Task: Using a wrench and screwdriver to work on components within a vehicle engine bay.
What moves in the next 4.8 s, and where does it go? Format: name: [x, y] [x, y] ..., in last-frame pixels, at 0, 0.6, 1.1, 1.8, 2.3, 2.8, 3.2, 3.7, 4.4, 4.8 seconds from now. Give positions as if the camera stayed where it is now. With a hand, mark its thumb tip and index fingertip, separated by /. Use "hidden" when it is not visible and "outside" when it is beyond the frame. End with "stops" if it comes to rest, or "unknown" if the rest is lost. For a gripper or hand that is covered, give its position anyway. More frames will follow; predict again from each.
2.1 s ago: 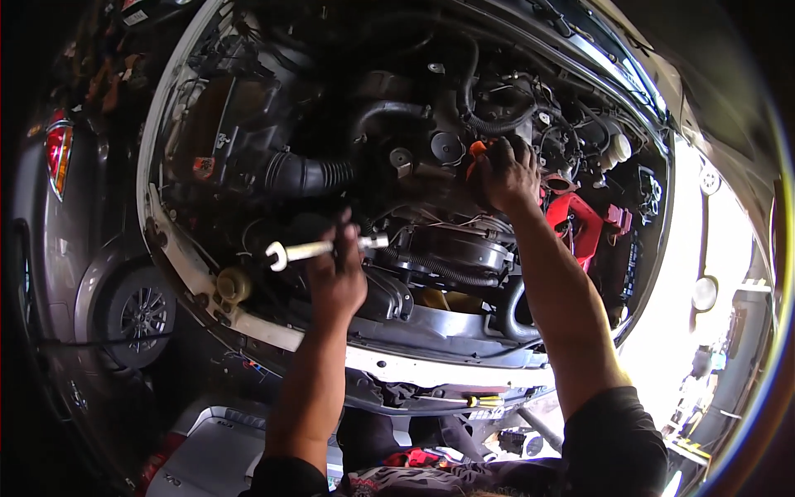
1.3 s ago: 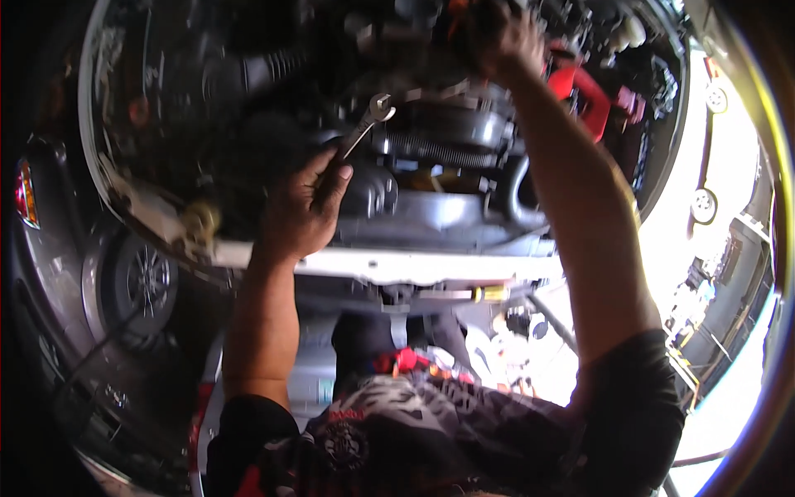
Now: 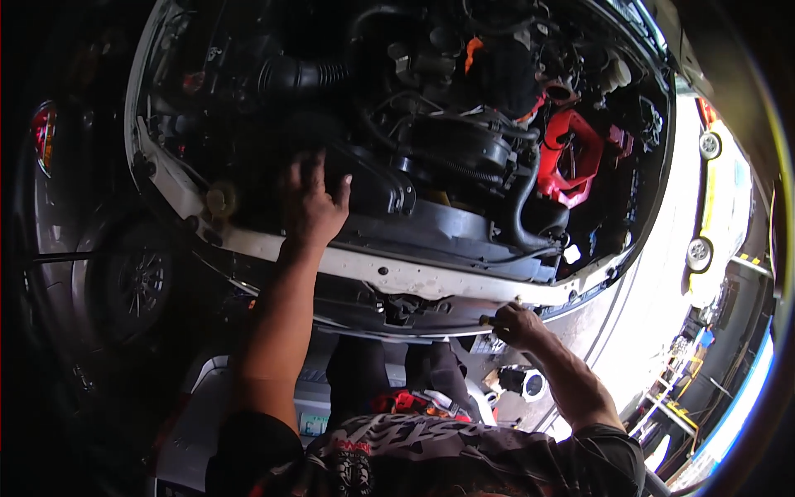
yellow and black screwdriver: [487, 321] hidden hidden hidden hidden hidden hidden hidden hidden [469, 1]
left hand: [345, 182]/[320, 152] [325, 194]/[293, 175] [325, 193]/[293, 173] [323, 194]/[291, 172] [325, 194]/[292, 171] [323, 192]/[292, 172] [324, 192]/[291, 171] [323, 194]/[293, 171] [347, 121]/[315, 98] [418, 13]/outside
right hand: [496, 331]/[494, 317] [506, 22]/[490, 9] outside [443, 10]/outside [448, 26]/[434, 4] [457, 11]/outside [459, 15]/outside [460, 7]/outside [483, 47]/[473, 23] [492, 44]/[482, 17]

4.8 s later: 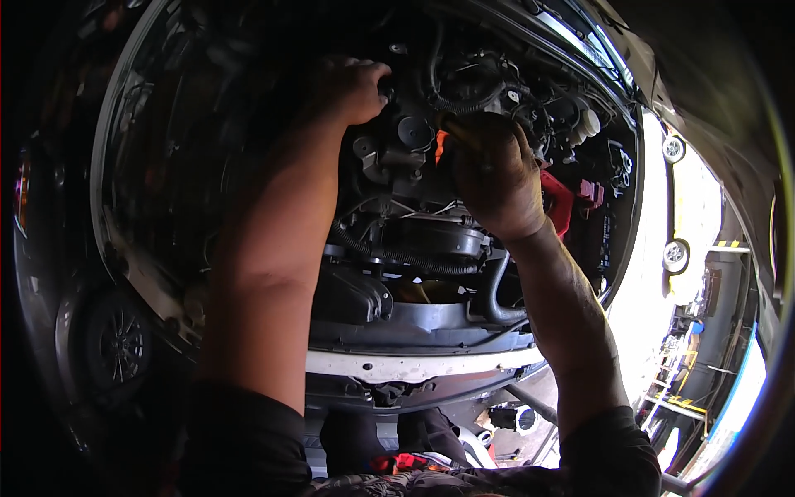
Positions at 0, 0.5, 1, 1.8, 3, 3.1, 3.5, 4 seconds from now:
yellow and black screwdriver: [450, 125] [448, 116] [442, 104] [404, 79] [415, 74] stops
left hand: [383, 92]/[383, 65] [388, 101]/[385, 84] stops
right hand: [466, 146]/[459, 121] [467, 137]/[457, 108] [477, 123]/[461, 92] [418, 66]/[406, 39] [426, 63]/[430, 36] [437, 66]/[439, 41] [447, 62]/[443, 38] [421, 58]/[429, 23]

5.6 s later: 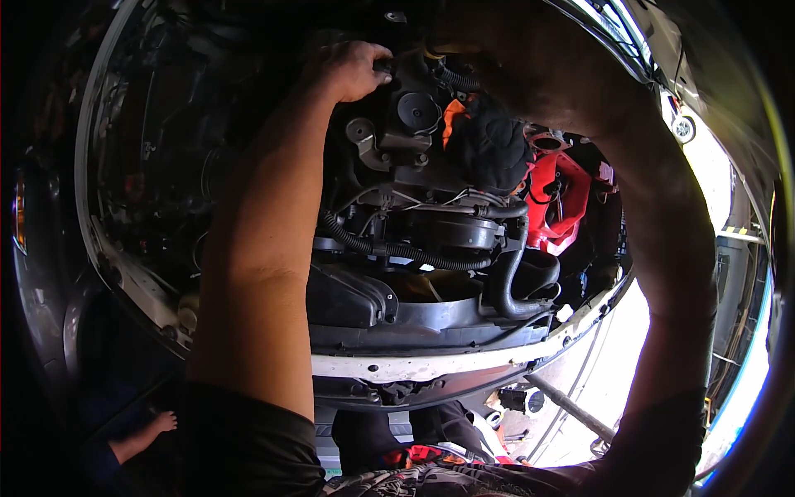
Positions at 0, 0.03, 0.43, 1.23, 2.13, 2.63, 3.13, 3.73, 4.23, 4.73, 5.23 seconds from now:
yellow and black screwdriver: [435, 51] [435, 51] [444, 49] [448, 44] [446, 56] [477, 50] [450, 68] [456, 76] [458, 74] hidden hidden
left hand: [387, 77]/[384, 53] [387, 77]/[384, 53] [385, 75]/[383, 54] [380, 76]/[380, 56] [379, 75]/[380, 56] [374, 85]/[383, 57] [368, 83]/[381, 51] [370, 79]/[375, 59] [372, 76]/[385, 56] [379, 77]/[375, 56] [376, 66]/[373, 62]
right hand: [465, 39]/[464, 15] [457, 40]/[458, 15] [452, 44]/[445, 20] [474, 34]/[479, 10] [480, 64]/[466, 58] [491, 93]/[485, 69] [457, 101]/[470, 82] [462, 112]/[472, 90] [464, 108]/[471, 88] [472, 105]/[475, 90] [470, 107]/[477, 90]

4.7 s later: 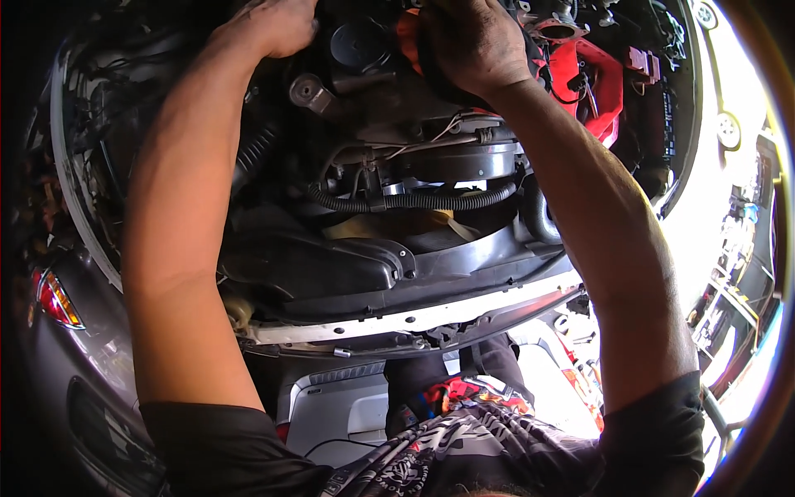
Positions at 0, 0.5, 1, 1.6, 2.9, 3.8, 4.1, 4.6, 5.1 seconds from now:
left hand: [314, 18]/outside [313, 5]/[313, 2] [315, 2]/[305, 9] [259, 60]/[258, 50] [251, 42]/[242, 31] [251, 40]/[248, 34] [245, 44]/[246, 33] [238, 45]/[245, 31] [242, 49]/[252, 32]

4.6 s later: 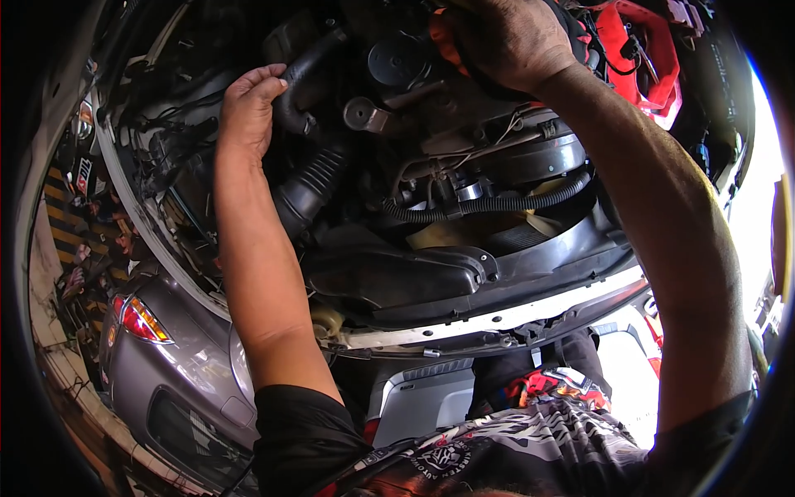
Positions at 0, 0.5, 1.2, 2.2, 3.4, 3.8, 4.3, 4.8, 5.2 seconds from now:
left hand: [282, 79]/[284, 64] [286, 82]/[291, 64] [301, 65]/[291, 58] [326, 58]/[311, 51] [347, 45]/[335, 26] [349, 38]/[339, 18] [349, 25]/[336, 11] [350, 25]/[340, 11] [352, 18]/[342, 8]
right hand: [458, 21]/outside [456, 21]/outside [458, 21]/outside [459, 12]/outside [456, 16]/outside [452, 17]/outside [456, 13]/outside outside outside

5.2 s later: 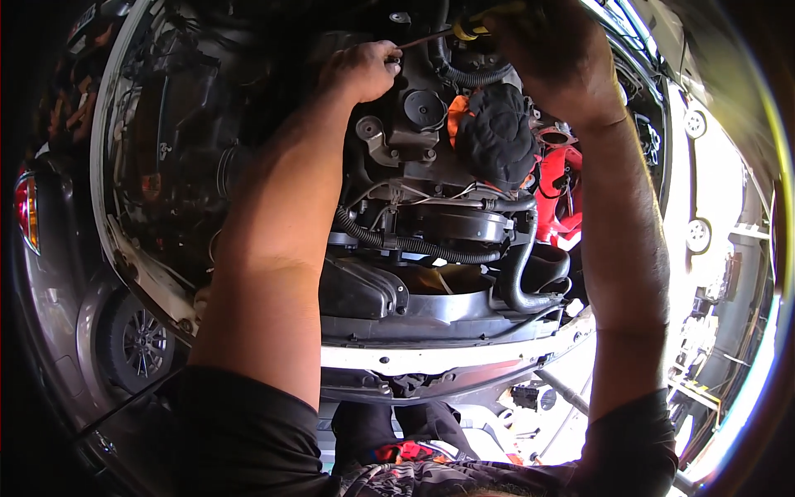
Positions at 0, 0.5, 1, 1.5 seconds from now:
yellow and black screwdriver: [463, 29] [431, 25] [411, 26] [419, 25]
right hand: [504, 19]/outside [457, 2]/outside outside outside

